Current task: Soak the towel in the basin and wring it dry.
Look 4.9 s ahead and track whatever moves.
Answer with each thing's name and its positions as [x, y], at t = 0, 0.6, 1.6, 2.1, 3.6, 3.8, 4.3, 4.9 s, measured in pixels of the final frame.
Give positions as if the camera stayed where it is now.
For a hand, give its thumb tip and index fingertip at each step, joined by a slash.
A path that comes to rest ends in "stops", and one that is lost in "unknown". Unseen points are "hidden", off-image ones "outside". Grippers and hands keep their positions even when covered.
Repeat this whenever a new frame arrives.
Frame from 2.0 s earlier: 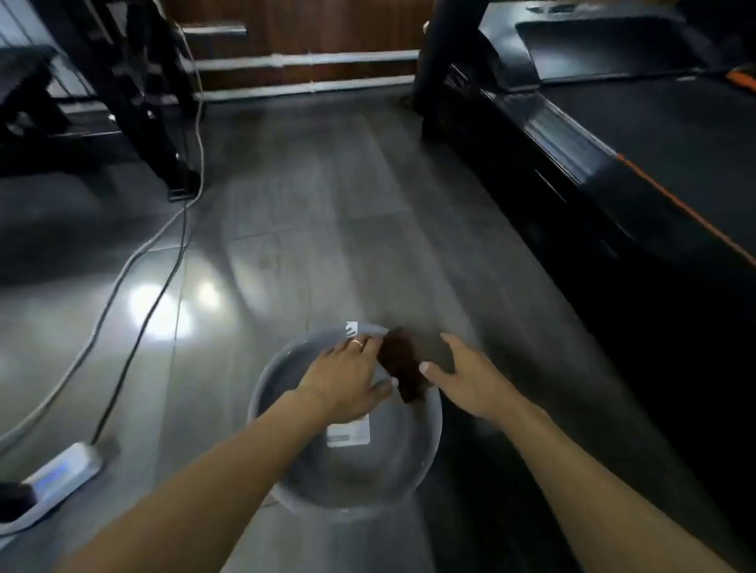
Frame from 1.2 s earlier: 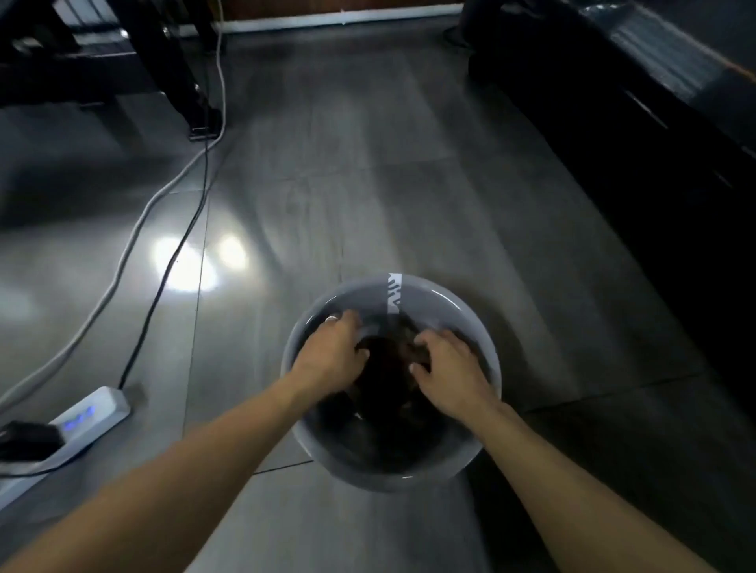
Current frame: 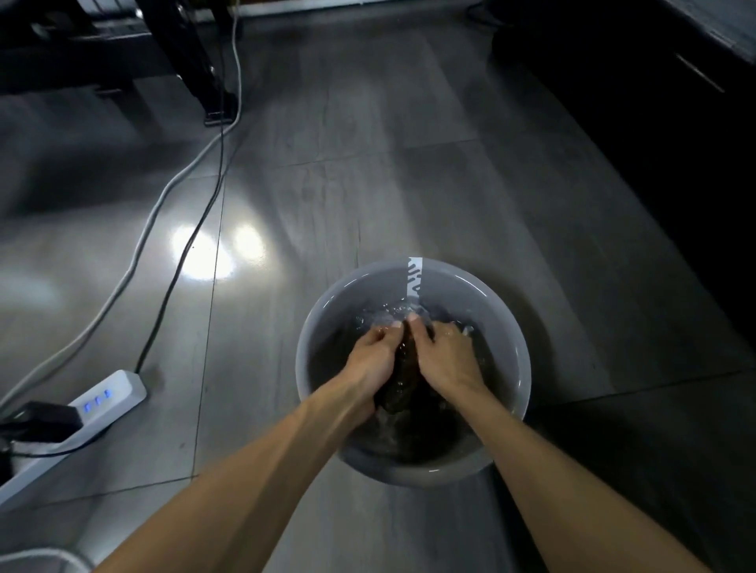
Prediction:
small brown towel: [404, 372] [404, 375] [410, 346] [408, 340] [404, 344] [407, 342] [417, 335] [420, 300]
left hand: [401, 321]/[412, 330] [397, 335]/[411, 349] [422, 388]/[429, 362] [395, 343]/[391, 315] [400, 372]/[394, 363] [415, 361]/[414, 358] [410, 336]/[406, 325] [411, 333]/[412, 291]
right hand: [413, 311]/[414, 331] [407, 316]/[405, 334] [431, 368]/[382, 300] [413, 359]/[414, 345] [414, 367]/[396, 298] [417, 331]/[407, 295] [429, 349]/[419, 334] [418, 339]/[415, 281]

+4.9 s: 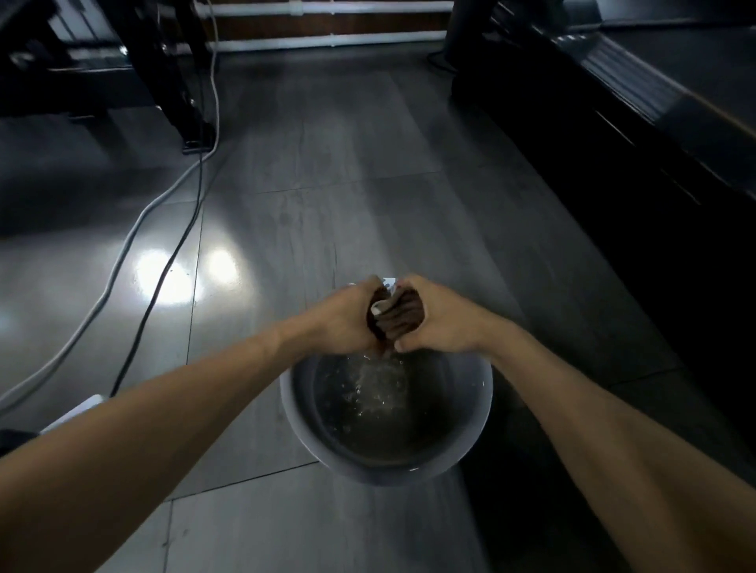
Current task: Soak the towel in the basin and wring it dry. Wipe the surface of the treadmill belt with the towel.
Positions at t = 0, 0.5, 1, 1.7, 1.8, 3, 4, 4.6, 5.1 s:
small brown towel: [396, 314] [457, 215] [632, 67] outside outside [634, 34] [619, 34] [637, 26] [666, 24]
left hand: [388, 344]/[388, 306] [439, 238]/[438, 216] [605, 74]/[622, 53] outside outside [633, 46]/[615, 27] [633, 47]/[608, 24] [642, 44]/[624, 25] [639, 47]/[617, 32]
right hand: [395, 350]/[390, 297] [498, 189]/[493, 187] [681, 24]/[658, 40] outside outside [627, 50]/[620, 38] [614, 51]/[601, 36] [625, 45]/[619, 43] [647, 33]/[638, 44]

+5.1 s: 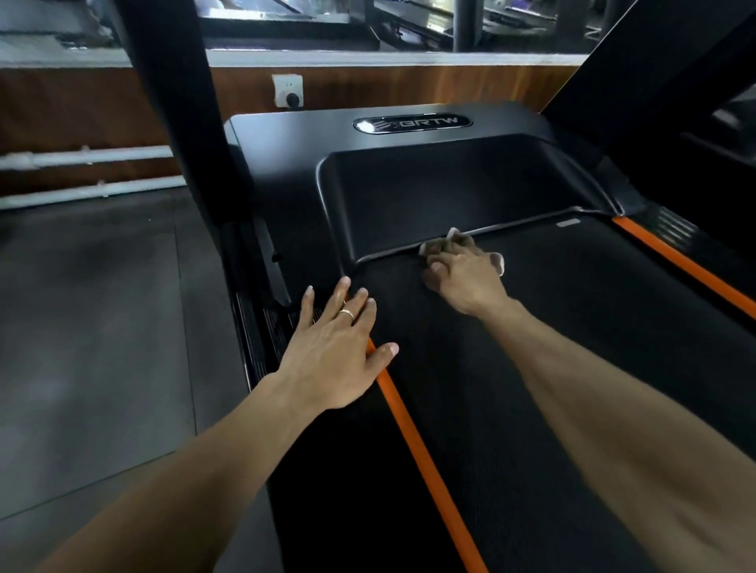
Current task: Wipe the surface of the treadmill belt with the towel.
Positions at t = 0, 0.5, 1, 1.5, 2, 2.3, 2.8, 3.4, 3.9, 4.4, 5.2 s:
small brown towel: [451, 250] [488, 245] [470, 273] [438, 285] [397, 321] [411, 329] [402, 342] [401, 350] [406, 348] [452, 342] [489, 346]
left hand: [393, 341]/[372, 294] [392, 337]/[373, 295] [399, 346]/[379, 291] [386, 377]/[359, 311] [374, 381]/[351, 313] [376, 380]/[352, 312] [375, 376]/[351, 311] [373, 375]/[351, 312] [372, 382]/[348, 318] [437, 426]/[411, 340] [438, 442]/[394, 337]
right hand: [429, 264]/[427, 267] [463, 258]/[458, 257] [450, 291]/[443, 292] [429, 303]/[423, 303] [403, 340]/[389, 309] [429, 366]/[417, 320] [409, 361]/[406, 314] [404, 353]/[399, 337] [420, 354]/[408, 333] [474, 356]/[465, 339] [503, 382]/[491, 366]

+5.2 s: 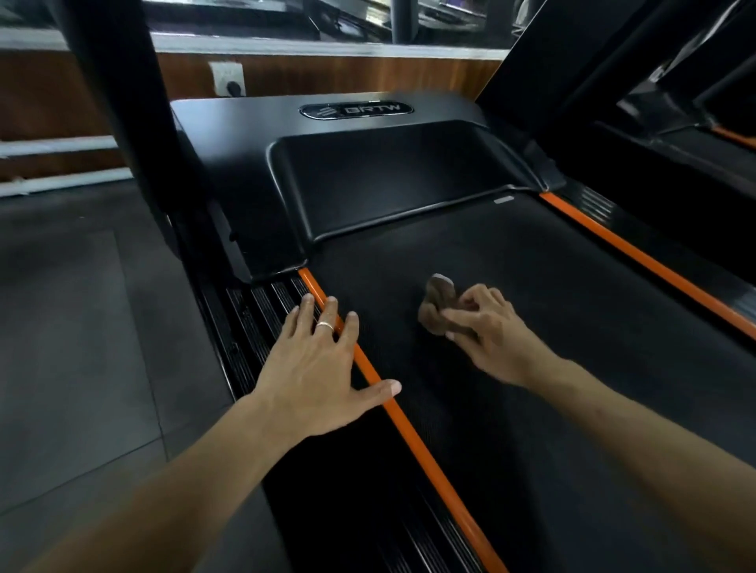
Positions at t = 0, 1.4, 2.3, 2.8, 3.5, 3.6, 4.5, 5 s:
small brown towel: [439, 306] [423, 376] [442, 362] [446, 409] [519, 415] [527, 440] [481, 488] [502, 445]
left hand: [398, 384]/[354, 302] [394, 402]/[347, 323] [429, 442]/[365, 345] [469, 506]/[381, 395] [495, 568]/[392, 418] [495, 566]/[391, 418] [497, 570]/[392, 418] outside/[424, 435]
right hand: [453, 336]/[442, 323] [427, 399]/[414, 383] [457, 371]/[453, 355] [456, 420]/[451, 400] [528, 439]/[520, 423] [547, 471]/[534, 450] [499, 522]/[479, 509] [521, 480]/[512, 459]

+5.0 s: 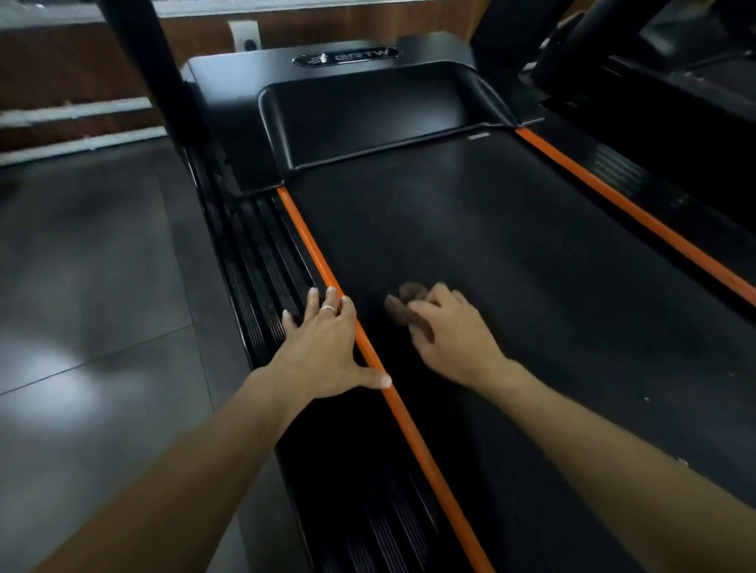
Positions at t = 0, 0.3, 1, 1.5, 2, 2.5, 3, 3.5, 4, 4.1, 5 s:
small brown towel: [406, 306] [449, 276] [440, 261] [414, 294] [404, 328] [472, 299] [482, 315] [441, 428] [454, 443] [437, 411] [459, 448]
left hand: [389, 382]/[345, 292] [389, 388]/[345, 297] [389, 389]/[345, 298] [389, 387]/[345, 297] [400, 406]/[354, 318] [399, 423]/[349, 327] [400, 425]/[349, 329] [400, 423]/[349, 327] [399, 423]/[349, 328] [400, 423]/[348, 328] [387, 435]/[346, 337]
right hand: [415, 328]/[414, 318] [460, 288]/[459, 277] [442, 275]/[446, 268] [420, 308]/[418, 295] [412, 340]/[407, 326] [480, 311]/[485, 302] [492, 324]/[495, 313] [481, 444]/[444, 432] [480, 479]/[443, 461] [462, 437]/[427, 416] [480, 484]/[445, 463]

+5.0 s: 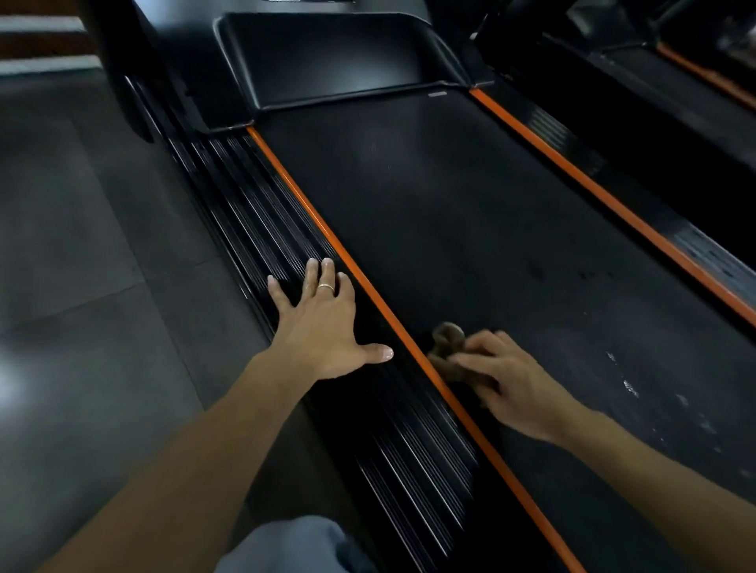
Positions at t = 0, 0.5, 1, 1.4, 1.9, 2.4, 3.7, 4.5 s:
small brown towel: [450, 353] [473, 304] [466, 253] [495, 246] [520, 256] [459, 277] [479, 382] [526, 305]
left hand: [390, 347]/[341, 268] [436, 354]/[372, 270] [435, 357]/[370, 271] [435, 352]/[371, 267] [435, 350]/[383, 284] [431, 365]/[380, 286] [482, 449]/[415, 349] [479, 449]/[407, 344]
right hand: [469, 379]/[439, 366] [485, 327]/[476, 316] [479, 270]/[469, 264] [504, 254]/[500, 249] [528, 263]/[532, 262] [468, 292]/[468, 286] [497, 401]/[485, 384] [539, 318]/[533, 305]

